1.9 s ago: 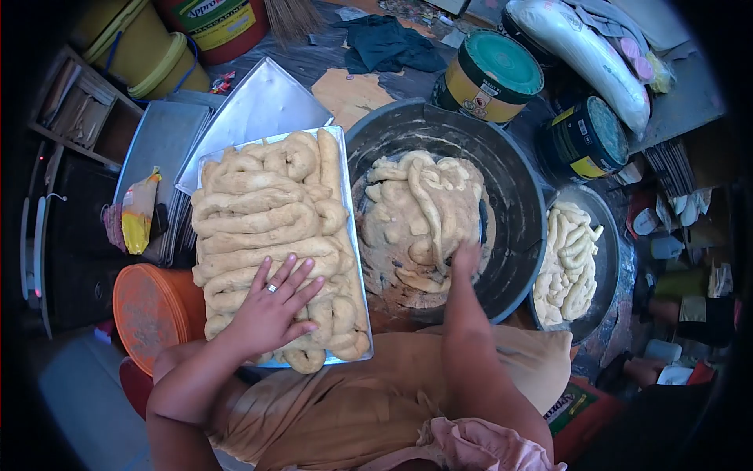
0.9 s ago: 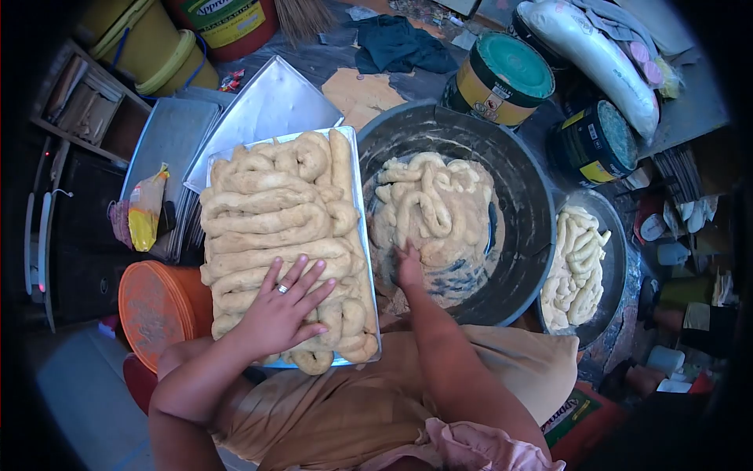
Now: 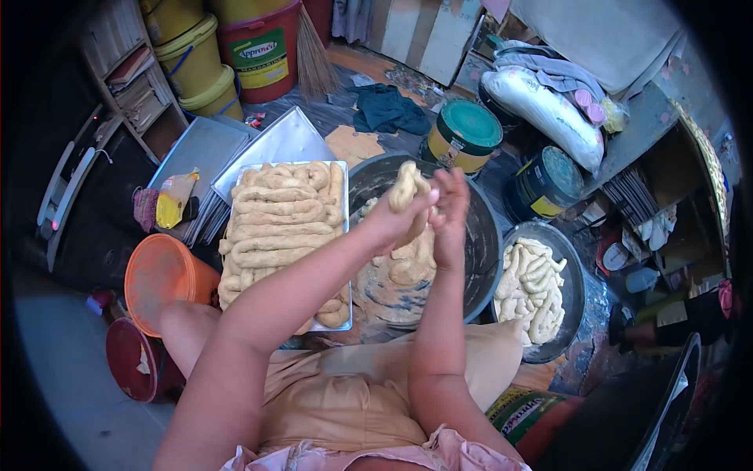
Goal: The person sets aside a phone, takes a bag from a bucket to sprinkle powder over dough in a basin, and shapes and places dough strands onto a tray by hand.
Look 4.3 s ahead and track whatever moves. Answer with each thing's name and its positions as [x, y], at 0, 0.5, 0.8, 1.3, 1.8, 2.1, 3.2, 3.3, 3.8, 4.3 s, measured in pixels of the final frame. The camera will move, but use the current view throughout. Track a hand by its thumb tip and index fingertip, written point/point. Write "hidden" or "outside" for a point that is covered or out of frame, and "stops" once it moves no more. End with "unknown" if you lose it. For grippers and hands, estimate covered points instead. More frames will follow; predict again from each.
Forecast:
long dough strand: [408, 194] [287, 220] [347, 237] [380, 257] [379, 254] [386, 253] [318, 219] [306, 219] [315, 234] [307, 239]
left hand: [433, 193]/[430, 199] [163, 136]/[185, 138] [225, 252]/[224, 248] [233, 272]/[221, 255] [364, 287]/[369, 242] [380, 264]/[392, 235] [287, 166]/[294, 173] [285, 167]/[293, 178] [296, 183]/[288, 168] [318, 174]/[311, 160]
right hand: [421, 210]/[444, 177] [400, 241]/[393, 242] [451, 224]/[437, 222] [432, 247]/[418, 243] [370, 277]/[364, 253] [366, 291]/[365, 280] [269, 190]/[262, 200] [276, 225]/[270, 232] [293, 249]/[297, 232] [289, 281]/[301, 252]

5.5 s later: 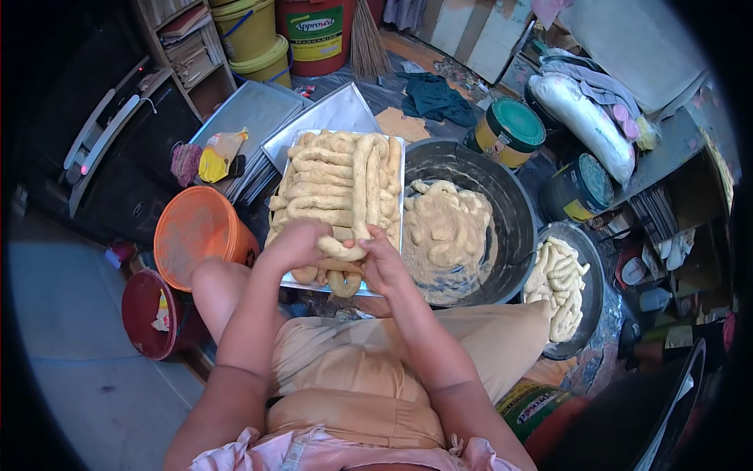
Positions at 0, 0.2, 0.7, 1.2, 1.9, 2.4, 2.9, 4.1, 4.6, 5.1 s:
long dough strand: [360, 200] [358, 201] [359, 197] [356, 177] stops
long dough strand: hidden hidden hidden hidden hidden hidden hidden [427, 241] [435, 220] [422, 237]
left hand: [323, 253]/[336, 229] [322, 216]/[330, 191] [348, 216]/[337, 192] [377, 231]/[366, 196] [399, 263]/[405, 233] [397, 266]/[405, 241] [401, 262]/[405, 242] [398, 269]/[405, 246] [399, 267]/[405, 246] [397, 273]/[406, 250]
right hand: [363, 239]/[361, 224] [353, 251]/[358, 237] [357, 256]/[359, 242] [426, 225]/[426, 220] [459, 242]/[469, 237] [452, 233]/[464, 229] [436, 228]/[443, 229] [427, 268]/[427, 269] [426, 224]/[434, 218] [413, 265]/[412, 258]

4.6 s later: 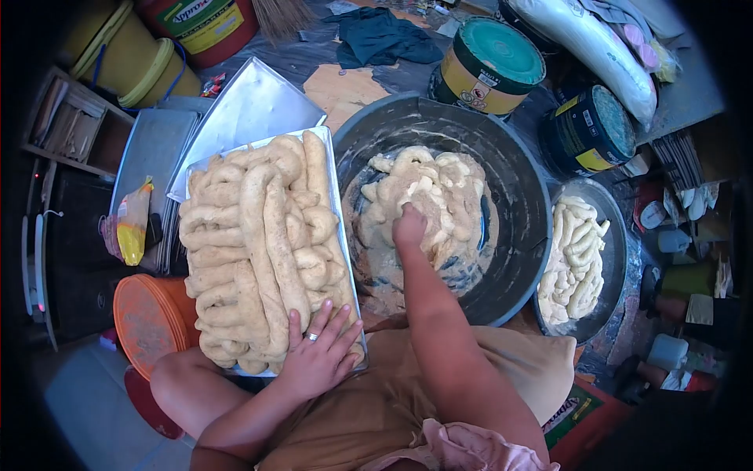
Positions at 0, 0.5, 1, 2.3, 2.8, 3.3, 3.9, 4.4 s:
long dough strand: [412, 200] [398, 229] [476, 160] [440, 222] [440, 222] [440, 222] [440, 222] [439, 243]
left hand: [355, 357]/[357, 326] [353, 370]/[357, 338] [350, 373]/[356, 342] unknown
right hand: [398, 221]/[407, 209] [390, 285]/[389, 270] [493, 199]/[472, 156] [380, 266]/[418, 267] [389, 258]/[383, 244] [433, 181]/[429, 184] [473, 242]/[480, 229] [427, 242]/[432, 234]

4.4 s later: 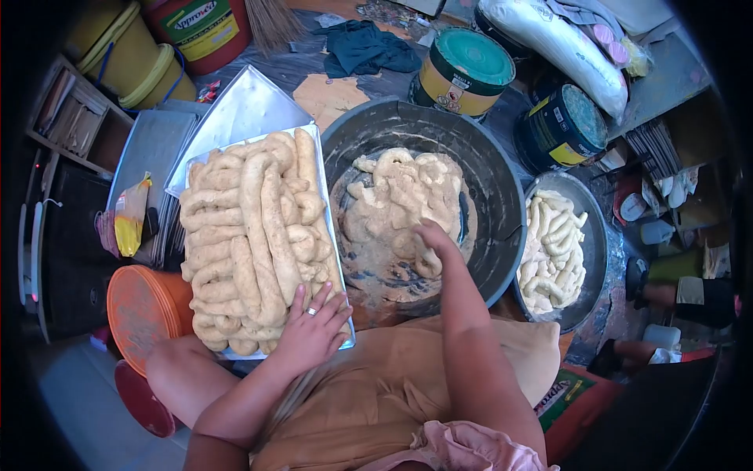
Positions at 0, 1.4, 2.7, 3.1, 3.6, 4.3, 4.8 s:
long dough strand: [420, 235] [411, 223] [359, 251] [380, 255] [370, 256] [419, 195] [577, 175]
right hand: [408, 232]/[413, 226] [351, 236]/[352, 221] [383, 262]/[382, 259] [398, 261]/[402, 249] [379, 266]/[380, 252] [421, 220]/[390, 177] unknown

